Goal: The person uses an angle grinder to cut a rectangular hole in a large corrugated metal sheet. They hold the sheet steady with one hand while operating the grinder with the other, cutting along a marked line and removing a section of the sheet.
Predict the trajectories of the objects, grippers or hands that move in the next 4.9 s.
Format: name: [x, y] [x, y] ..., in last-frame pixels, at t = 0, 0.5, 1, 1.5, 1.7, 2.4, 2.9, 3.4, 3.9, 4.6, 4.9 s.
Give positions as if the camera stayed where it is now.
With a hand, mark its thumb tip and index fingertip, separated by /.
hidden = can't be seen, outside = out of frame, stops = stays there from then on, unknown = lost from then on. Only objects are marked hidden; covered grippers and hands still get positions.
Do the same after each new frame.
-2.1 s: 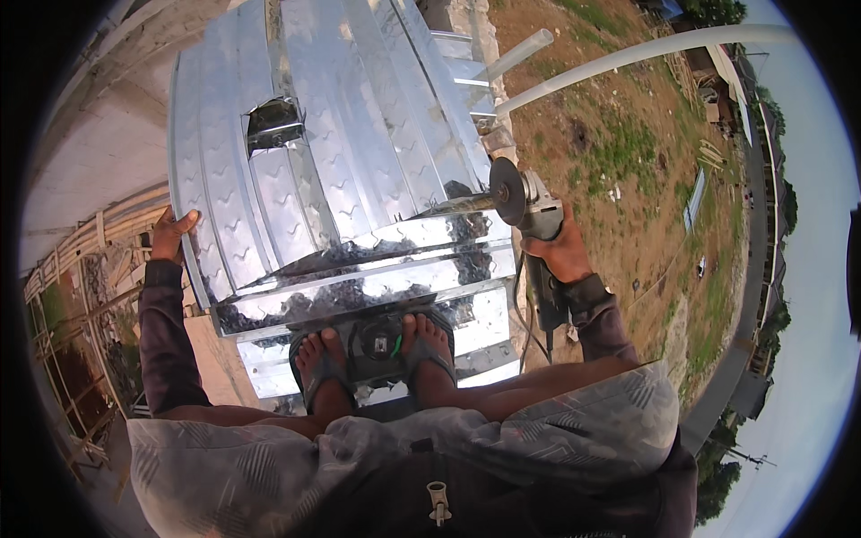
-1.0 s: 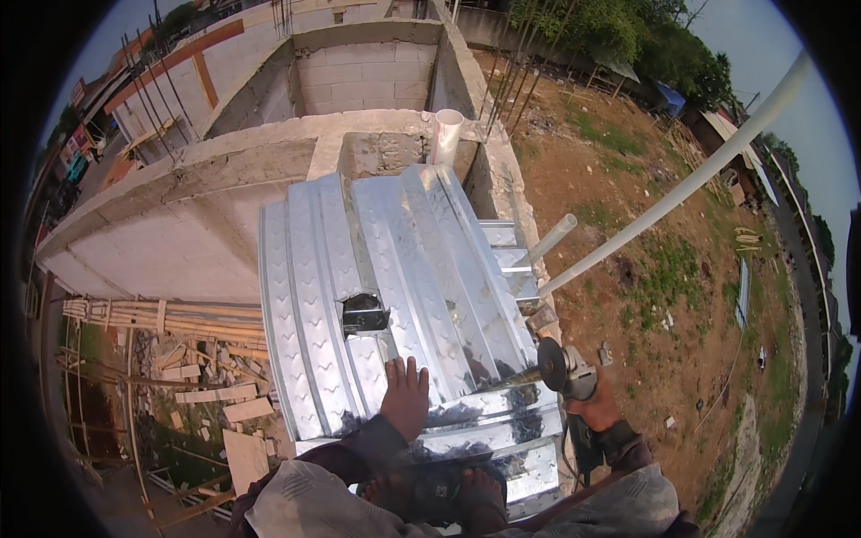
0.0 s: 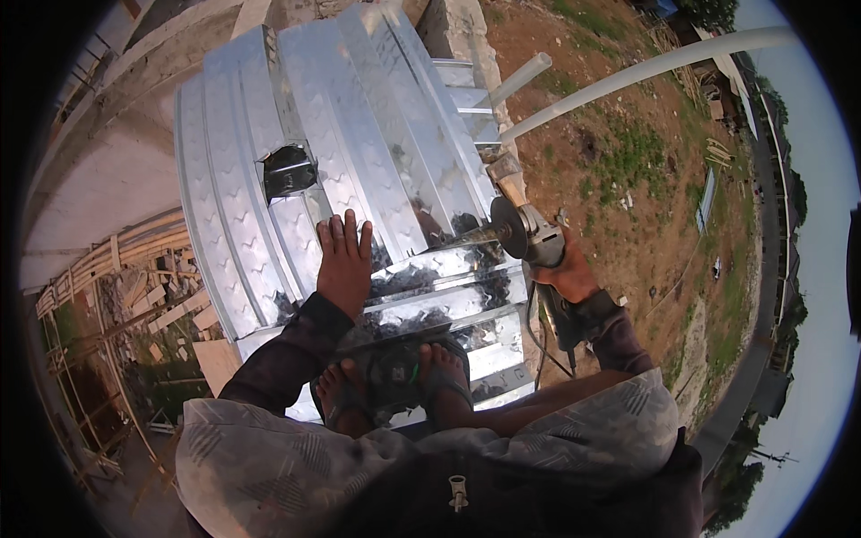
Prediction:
angle grinder: [542, 253] [539, 252] [554, 258] [557, 265] [553, 269] [546, 251] [557, 246] [552, 249] [548, 249] stops
left hand: [363, 259]/[364, 223] [362, 258]/[362, 223] [348, 277]/[353, 240] [426, 195]/[418, 158] [439, 190]/[431, 157] [441, 165]/[437, 133] [455, 189]/[436, 147] [451, 216]/[446, 176] [433, 234]/[419, 187] [432, 218]/[417, 185] [433, 218]/[418, 187]
right hand: [532, 273]/[544, 226] [527, 271]/[540, 225] [541, 270]/[557, 229] [545, 277]/[563, 234] [538, 283]/[555, 239] [533, 265]/[545, 223] [544, 256]/[557, 217] [540, 262]/[551, 220] [537, 261]/[546, 219] stops

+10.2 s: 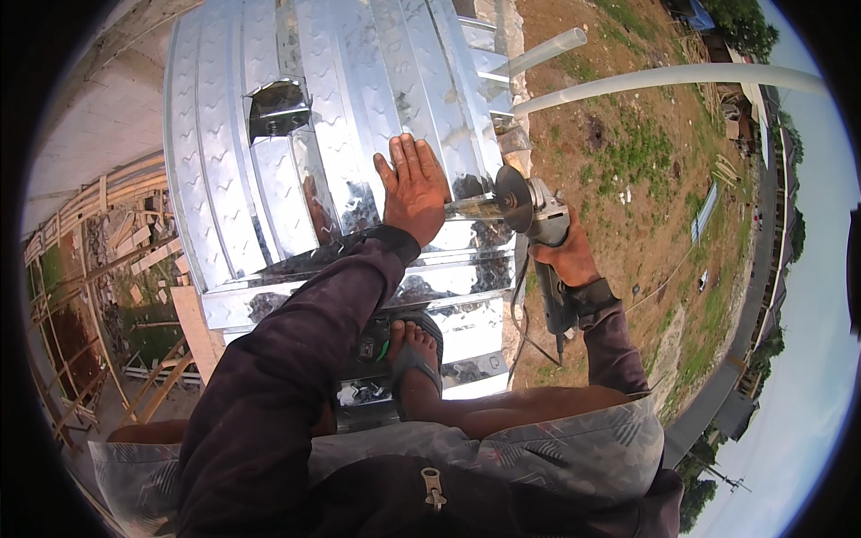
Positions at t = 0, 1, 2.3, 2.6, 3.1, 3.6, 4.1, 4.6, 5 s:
angle grinder: [548, 233] [546, 233] [547, 256] [531, 247] [511, 248] [500, 245] [494, 245] [493, 243] [501, 246]
left hand: [427, 184]/[417, 144] [430, 183]/[419, 145] [189, 213]/[192, 229] [199, 211]/[196, 232] [215, 213]/[216, 229] [217, 211]/[217, 230] [217, 211]/[218, 229] [217, 211]/[218, 229] [217, 219]/[197, 219]
right hand: [534, 248]/[551, 202] [533, 249]/[550, 203] [531, 270]/[551, 227] [515, 261]/[536, 216] [494, 265]/[511, 208] [483, 264]/[500, 208] [480, 266]/[499, 210] [477, 263]/[497, 208] [485, 264]/[504, 215]

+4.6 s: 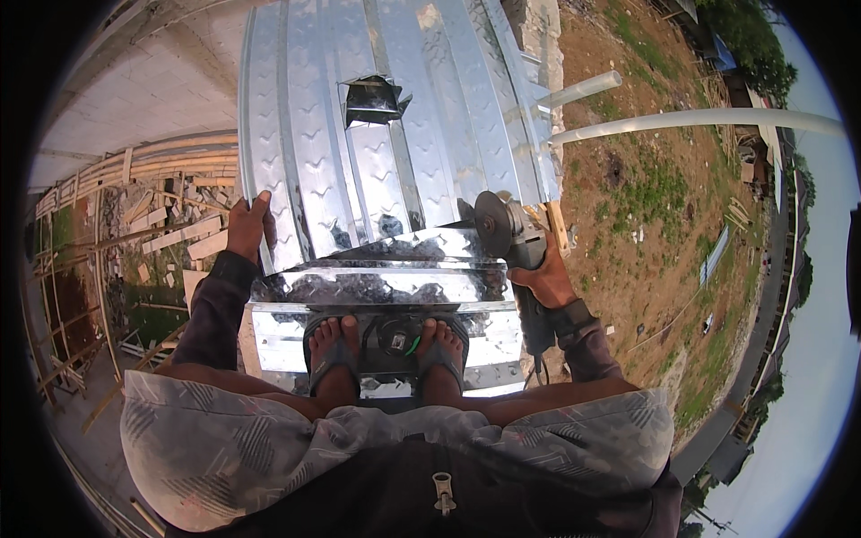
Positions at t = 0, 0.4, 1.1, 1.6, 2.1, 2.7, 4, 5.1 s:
angle grinder: [525, 256] [532, 258] [529, 259] [524, 257] [524, 251] [524, 251] [531, 252] [567, 254]
left hand: [265, 192]/[262, 209] [264, 198]/[243, 195] [393, 217]/[403, 184] stops
right hand: [510, 272]/[530, 224] [517, 273]/[536, 231] [514, 273]/[533, 231] [510, 273]/[530, 226] [509, 268]/[531, 222] [511, 266]/[531, 222] [515, 269]/[537, 224] [552, 268]/[573, 228]

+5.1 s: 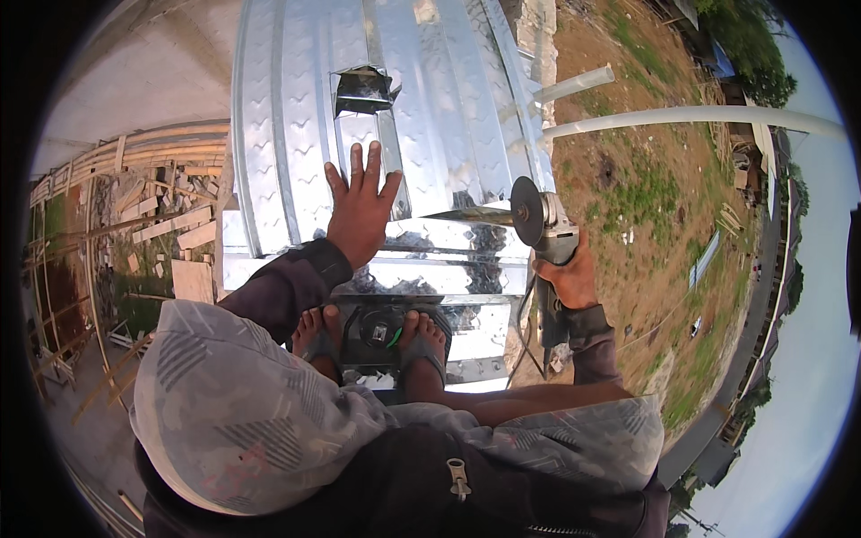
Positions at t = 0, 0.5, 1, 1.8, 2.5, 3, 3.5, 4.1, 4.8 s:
corrugated metal sheet with a hole: [385, 98] [375, 101] [370, 97] [366, 100] stops
left hand: [373, 208]/[392, 172] [377, 205]/[401, 183] [257, 151]/[227, 145] [236, 154]/[238, 138] stops

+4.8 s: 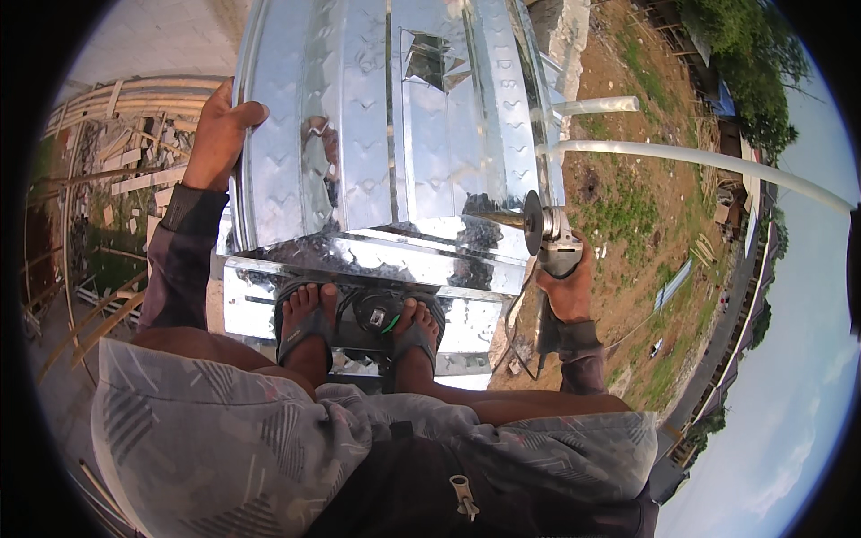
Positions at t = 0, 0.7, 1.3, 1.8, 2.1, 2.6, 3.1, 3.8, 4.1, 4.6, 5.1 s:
angle grinder: [557, 257] [562, 259] [560, 254] [558, 251] [557, 250] [557, 249] [557, 251] [577, 265] [593, 251] [574, 260] [555, 295]
corrugated metal sheet with a hole: [406, 82] [405, 81] [405, 79] [405, 79] [403, 79] [404, 81] [405, 79] [408, 99] [414, 96] [427, 105] [427, 105]
left hand: [260, 107]/[263, 90] [260, 107]/[263, 88] [259, 106]/[261, 92] [259, 107]/[261, 96] [259, 108]/[260, 98] [261, 108]/[262, 98] [261, 108]/[263, 99] [256, 165]/[256, 149] [275, 136]/[255, 132] [469, 333]/[474, 310] [458, 341]/[460, 342]
right hand: [539, 270]/[572, 232] [546, 271]/[578, 235] [544, 267]/[576, 229] [542, 262]/[575, 227] [542, 261]/[575, 226] [541, 261]/[573, 226] [540, 262]/[573, 227] [568, 270]/[598, 245] [598, 254]/[611, 235] [582, 255]/[597, 244] [567, 290]/[580, 287]

